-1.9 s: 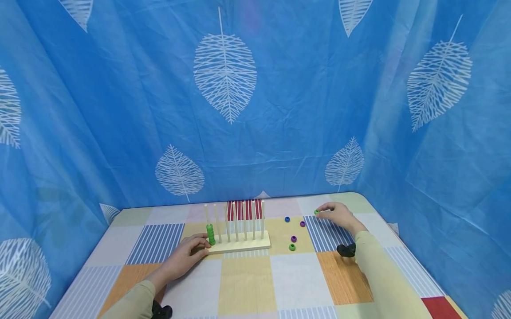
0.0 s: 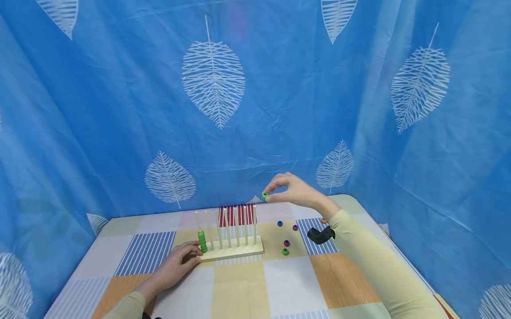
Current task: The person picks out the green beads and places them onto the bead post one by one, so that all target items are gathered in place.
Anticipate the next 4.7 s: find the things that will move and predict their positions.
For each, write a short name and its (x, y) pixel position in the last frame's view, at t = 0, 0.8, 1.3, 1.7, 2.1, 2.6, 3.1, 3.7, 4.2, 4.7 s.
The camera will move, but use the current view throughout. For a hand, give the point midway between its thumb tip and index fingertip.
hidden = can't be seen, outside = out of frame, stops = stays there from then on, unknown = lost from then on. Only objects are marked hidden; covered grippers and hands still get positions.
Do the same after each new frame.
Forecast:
green bead: (265, 196) (241, 195) (227, 195) (219, 197) (213, 199) (204, 203) (200, 205) (196, 207) (195, 209) (200, 228)
right hand: (267, 198) (242, 198) (229, 198) (220, 199) (215, 201) (206, 205) (201, 206) (197, 209) stops

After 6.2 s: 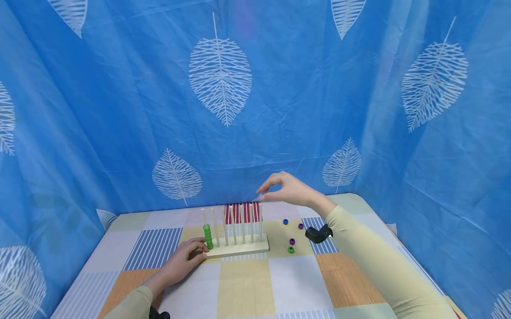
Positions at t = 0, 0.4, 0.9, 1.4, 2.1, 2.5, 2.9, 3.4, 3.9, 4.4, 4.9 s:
right hand: (261, 198) (277, 218) (282, 234) (287, 248) (291, 250) (293, 250) (293, 251) (293, 251) (293, 251) (294, 251) (295, 245)

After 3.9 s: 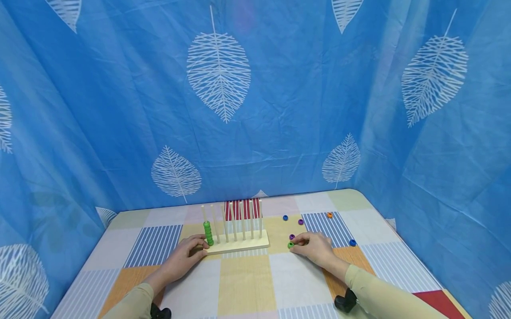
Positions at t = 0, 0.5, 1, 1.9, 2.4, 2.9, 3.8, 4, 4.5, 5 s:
green bead: (291, 245) (290, 245) (292, 239) (287, 207) (272, 196) (254, 192) (228, 193) (222, 193) (214, 194) (207, 197)
right hand: (293, 247) (294, 247) (295, 242) (290, 209) (274, 198) (257, 194) (229, 194) (224, 195) (215, 197) (208, 199)

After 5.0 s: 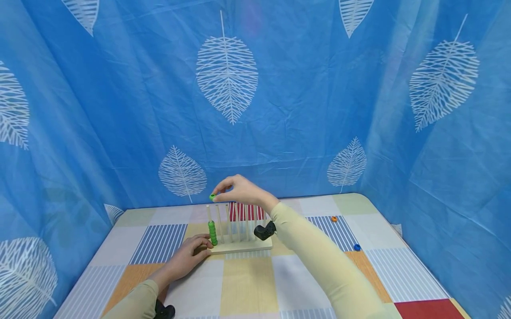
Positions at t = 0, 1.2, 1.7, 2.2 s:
green bead: (212, 197) (207, 204) (207, 205) (211, 219)

